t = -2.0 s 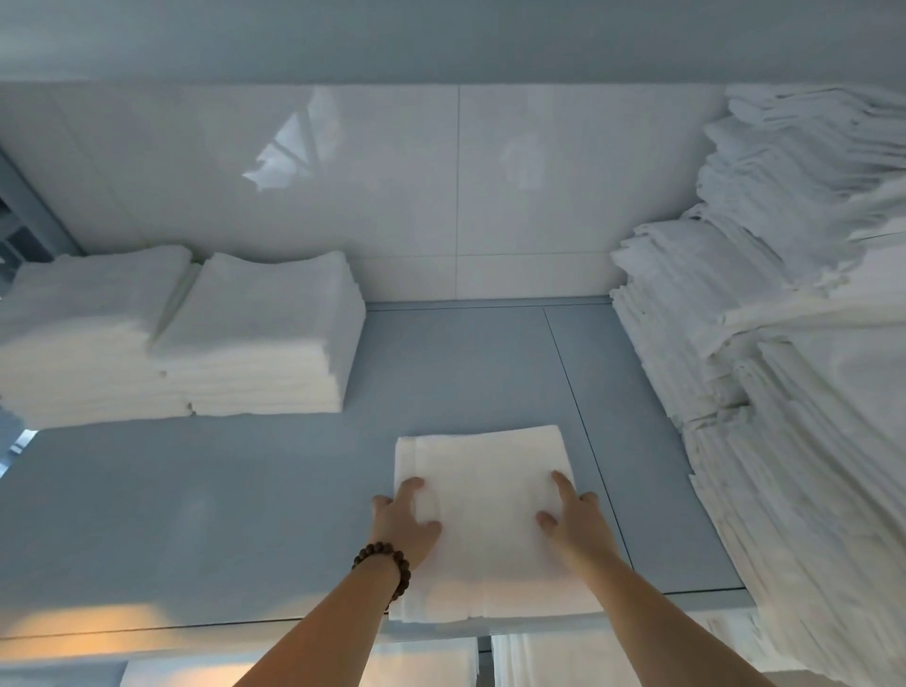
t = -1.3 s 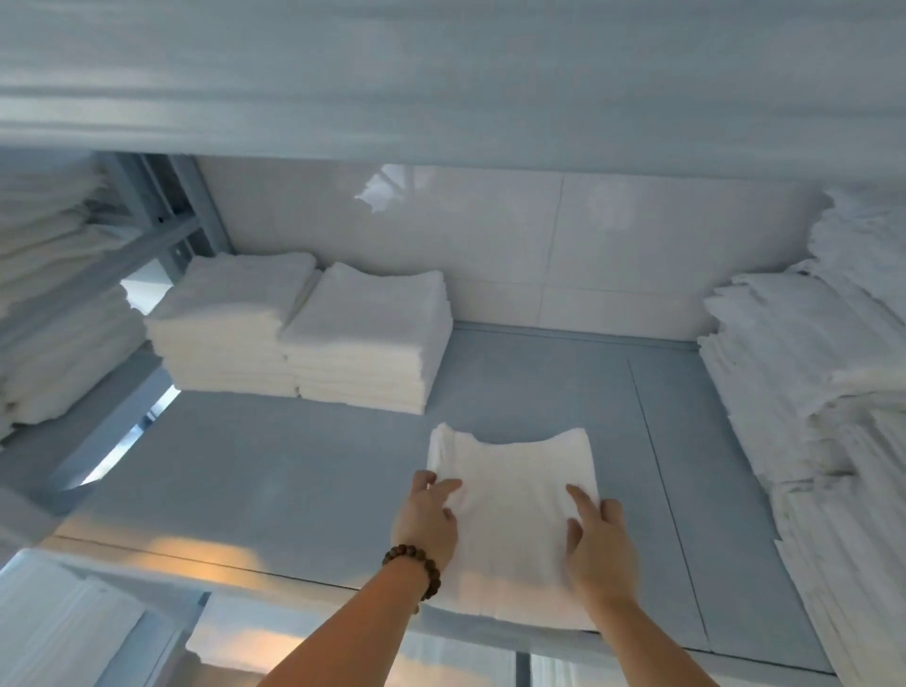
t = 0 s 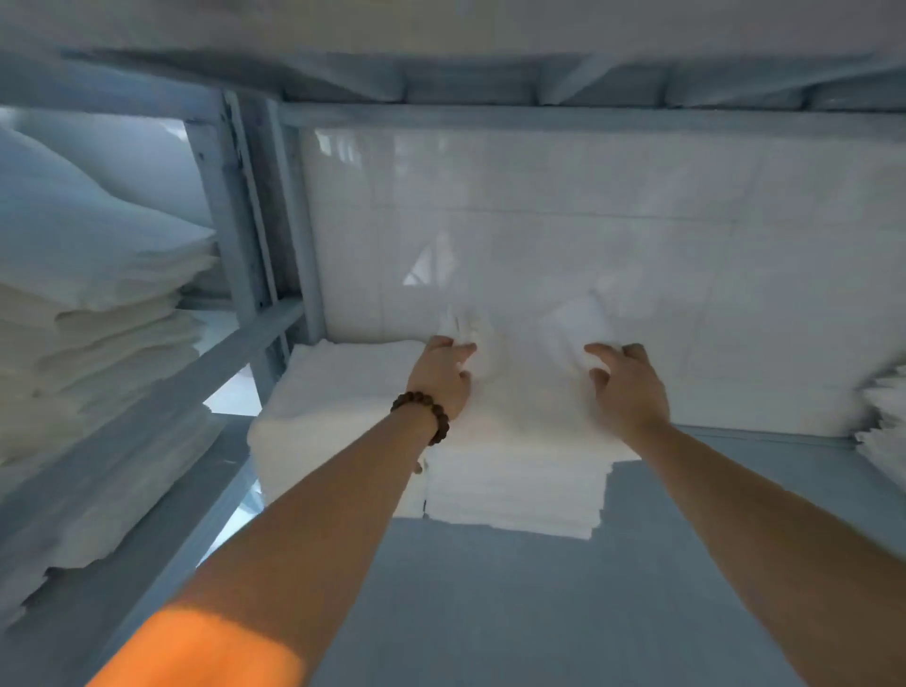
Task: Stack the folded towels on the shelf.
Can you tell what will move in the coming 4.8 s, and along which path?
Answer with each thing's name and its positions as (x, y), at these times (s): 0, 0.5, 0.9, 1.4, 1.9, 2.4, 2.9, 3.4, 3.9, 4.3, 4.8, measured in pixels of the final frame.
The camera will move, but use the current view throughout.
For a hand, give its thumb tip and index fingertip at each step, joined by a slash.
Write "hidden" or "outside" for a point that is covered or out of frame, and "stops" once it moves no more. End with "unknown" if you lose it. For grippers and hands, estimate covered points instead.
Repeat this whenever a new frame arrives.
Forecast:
left hand: (460, 367)/(471, 342) (461, 380)/(463, 375) (524, 436)/(513, 391) (489, 428)/(485, 400) (512, 441)/(492, 392) (524, 445)/(504, 393) (502, 418)/(485, 414) (495, 430)/(473, 397) (566, 466)/(552, 425) (537, 474)/(520, 436) (452, 521)/(430, 477)
right hand: (598, 369)/(589, 347) (569, 389)/(568, 377) (607, 379)/(580, 392) (580, 407)/(571, 413) (589, 409)/(563, 418) (570, 395)/(557, 407) (530, 400)/(539, 415) (612, 395)/(591, 389) (600, 428)/(564, 427) (616, 426)/(595, 423) (551, 481)/(568, 455)

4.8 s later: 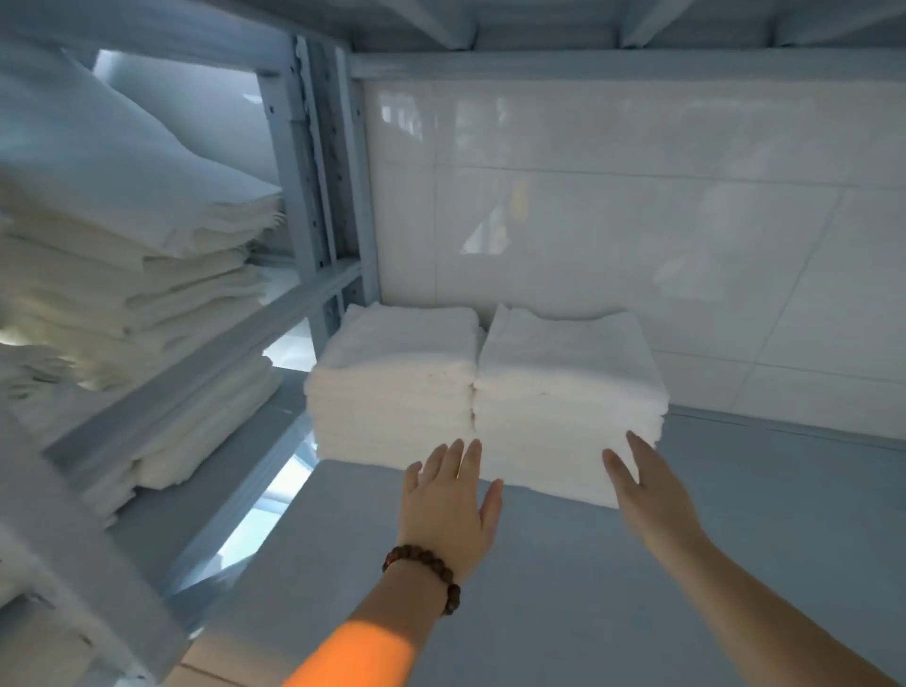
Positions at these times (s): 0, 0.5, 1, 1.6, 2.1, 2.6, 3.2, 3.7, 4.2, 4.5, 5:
left hand: (499, 478)/(476, 437) (355, 421)/(360, 379) (376, 377)/(365, 334) (338, 375)/(356, 341) (369, 387)/(364, 347) (384, 399)/(376, 363) (385, 390)/(377, 355) (316, 366)/(334, 363) (337, 362)/(322, 341) (349, 394)/(316, 369) (375, 363)/(374, 337)
right hand: (604, 454)/(624, 430) (424, 440)/(453, 405) (413, 360)/(424, 326) (438, 385)/(430, 353) (389, 398)/(401, 352) (395, 422)/(398, 380) (398, 422)/(401, 379) (376, 437)/(356, 402) (372, 425)/(359, 376) (385, 450)/(364, 412) (401, 386)/(404, 350)

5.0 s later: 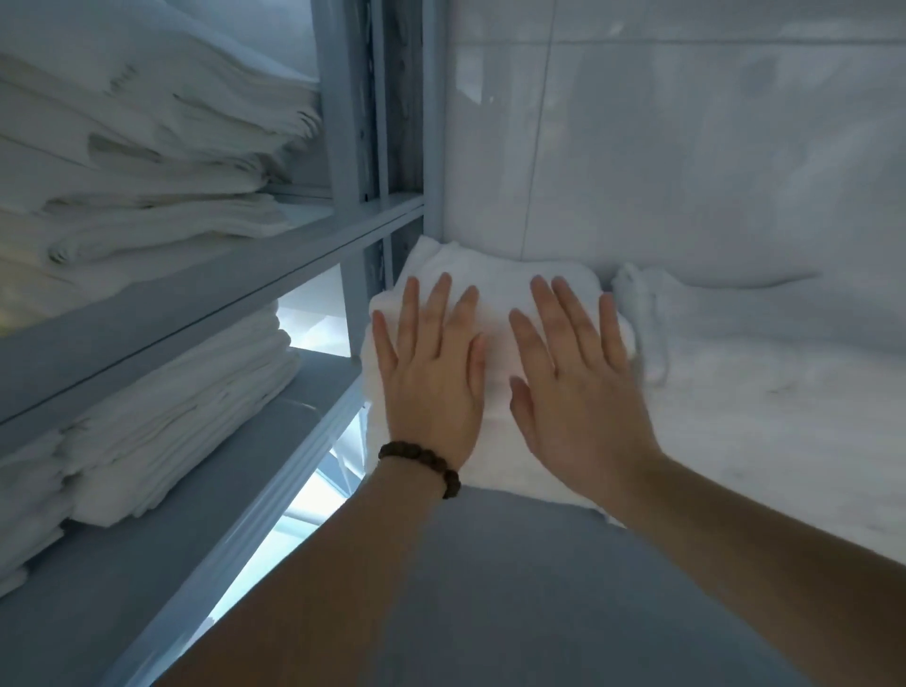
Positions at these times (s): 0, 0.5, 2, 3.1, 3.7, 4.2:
left hand: (475, 329)/(467, 289) (501, 301)/(490, 297) (889, 419)/(850, 335) (875, 406)/(839, 329) (740, 341)/(709, 335) (667, 339)/(637, 317)
right hand: (518, 371)/(521, 310) (526, 309)/(530, 325) outside outside/(853, 357) (785, 339)/(750, 327) (699, 348)/(668, 333)

